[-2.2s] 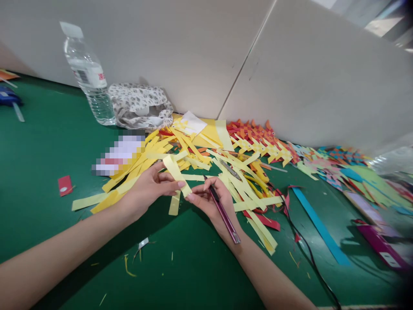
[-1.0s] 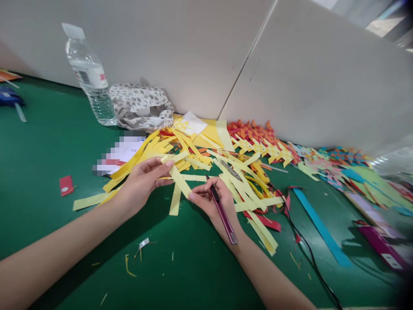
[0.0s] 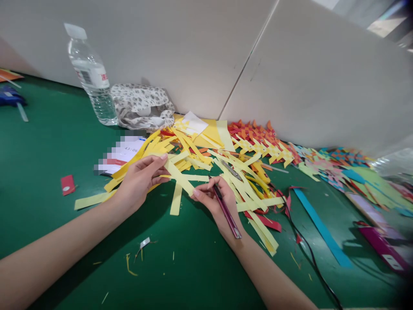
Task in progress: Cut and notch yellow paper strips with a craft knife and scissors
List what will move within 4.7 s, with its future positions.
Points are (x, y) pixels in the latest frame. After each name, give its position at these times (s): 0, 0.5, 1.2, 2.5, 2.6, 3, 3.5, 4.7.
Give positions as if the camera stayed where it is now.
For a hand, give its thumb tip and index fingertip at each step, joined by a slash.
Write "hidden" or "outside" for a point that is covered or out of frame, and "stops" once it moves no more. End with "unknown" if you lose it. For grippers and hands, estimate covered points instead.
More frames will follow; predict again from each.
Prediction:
folded pale yellow paper strip: (181, 178) (182, 177) (195, 177) (185, 196) (185, 196) (187, 200) (191, 204) (192, 206)
left hand: (169, 157)/(167, 162) (169, 157)/(166, 165) (181, 172)/(177, 171) (187, 193)/(187, 192) (187, 193)/(187, 192) (190, 198)/(189, 196) (188, 214)/(195, 201) (188, 215)/(203, 196)
right hand: (195, 190)/(211, 188) (199, 186)/(215, 187) (218, 176)/(232, 180) (208, 185)/(218, 187) (208, 185)/(217, 186) (206, 184)/(220, 183) stops

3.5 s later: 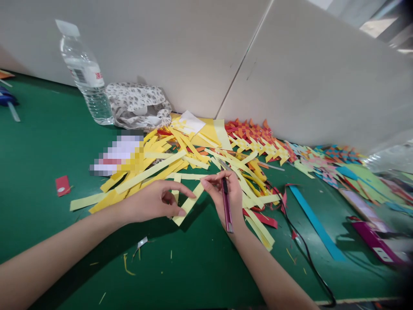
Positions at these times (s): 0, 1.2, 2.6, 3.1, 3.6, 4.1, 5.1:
maroon craft knife: (226, 203) (228, 206) (236, 204) (238, 204) (237, 205) (234, 205) (228, 206)
left hand: (186, 213)/(193, 199) (186, 214)/(200, 194) (187, 217)/(200, 190) (188, 219)/(198, 187) (190, 200)/(185, 190) (190, 205)/(180, 197) (188, 206)/(191, 193)

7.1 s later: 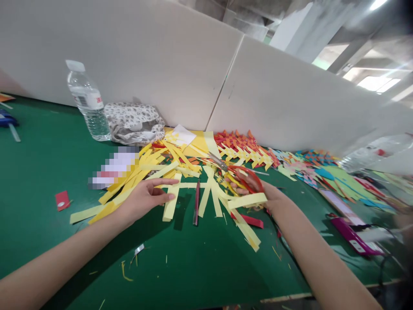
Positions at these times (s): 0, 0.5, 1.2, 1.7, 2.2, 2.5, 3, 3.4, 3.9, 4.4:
folded pale yellow paper strip: (172, 197) (173, 195) (173, 196) (172, 195) (173, 196) (174, 198) (170, 210) (173, 205) (168, 204) (175, 214)
scissors with red and yellow handles: (232, 171) (232, 152) (232, 153) (235, 215) (255, 155) (248, 144) (196, 155) (285, 135) (199, 151) (229, 151)
long pale yellow paper strip: (248, 201) (228, 225) (217, 249) (222, 262) (210, 234) stops
left hand: (177, 195)/(177, 182) (176, 195)/(177, 182) (177, 195)/(178, 183) (175, 195)/(175, 181) (177, 195)/(178, 183) (178, 193)/(181, 185) (178, 199)/(177, 204) (180, 197)/(181, 198) (183, 209)/(181, 198) (179, 196)/(188, 205)
right hand: (236, 173)/(230, 185) (221, 161)/(221, 162) (221, 154)/(220, 161) (228, 229)/(236, 214) (245, 154)/(240, 159) (266, 131)/(227, 149) (197, 148)/(176, 158) (298, 123)/(263, 134) (194, 145)/(173, 154) (223, 146)/(210, 153)

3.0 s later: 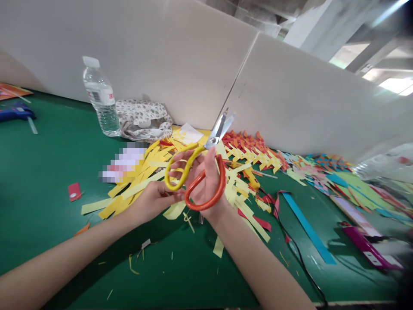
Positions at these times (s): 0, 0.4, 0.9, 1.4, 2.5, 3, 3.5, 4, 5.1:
folded pale yellow paper strip: (177, 208) (180, 203) (175, 202) (182, 212) (175, 213) (174, 213) (183, 194) (183, 186) (181, 190)
scissors with red and yellow handles: (206, 153) (304, 136) (210, 150) (240, 151) (203, 185) (219, 182) (286, 170) (201, 183) (199, 189)
left hand: (186, 197)/(183, 202) (187, 195)/(188, 197) (191, 207)/(189, 197) (188, 194)/(196, 204) (188, 200)/(189, 214) (185, 193)/(192, 208) (183, 189)/(191, 180) (182, 184)/(188, 173) (183, 181)/(181, 181)
right hand: (209, 147)/(188, 155) (321, 123)/(280, 134) (206, 143)/(185, 152) (235, 146)/(220, 153) (184, 205)/(197, 187) (200, 189)/(215, 178) (266, 164)/(285, 169) (182, 195)/(198, 185) (182, 200)/(197, 189)

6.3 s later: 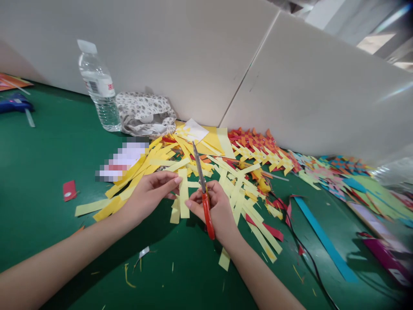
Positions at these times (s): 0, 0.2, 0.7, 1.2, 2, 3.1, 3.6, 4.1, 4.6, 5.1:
folded pale yellow paper strip: (184, 193) (184, 193) (178, 188) (184, 201) (183, 202) (186, 190) (176, 173) (172, 170) stops
left hand: (183, 179)/(183, 181) (183, 178)/(181, 179) (176, 172)/(175, 172) (182, 181)/(182, 181) (182, 181)/(181, 182) (187, 190)/(181, 185) (178, 176)/(171, 174) stops
right hand: (184, 204)/(201, 193) (185, 203)/(202, 193) (191, 206)/(208, 186) (192, 208)/(204, 190) (193, 203)/(208, 198) (188, 203)/(205, 194) (190, 206)/(206, 190) (188, 208)/(204, 192) (187, 208)/(207, 198) (186, 207)/(209, 200)

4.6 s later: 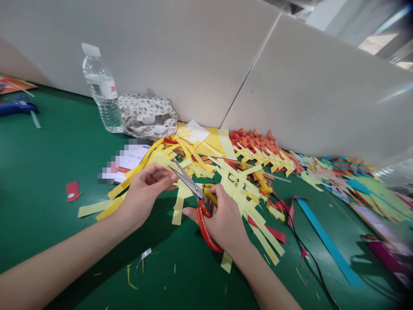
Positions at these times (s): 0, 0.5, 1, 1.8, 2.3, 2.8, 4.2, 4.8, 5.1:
folded pale yellow paper strip: (174, 171) (174, 172) (177, 176) (178, 178) (182, 184) (174, 171) (169, 168) (171, 170) (173, 170)
left hand: (180, 176)/(171, 176) (178, 175)/(172, 176) (180, 180)/(174, 178) (182, 184)/(177, 180) (185, 186)/(177, 184) (176, 172)/(168, 173) (172, 169)/(165, 169) (176, 173)/(168, 172) (177, 173)/(169, 173)

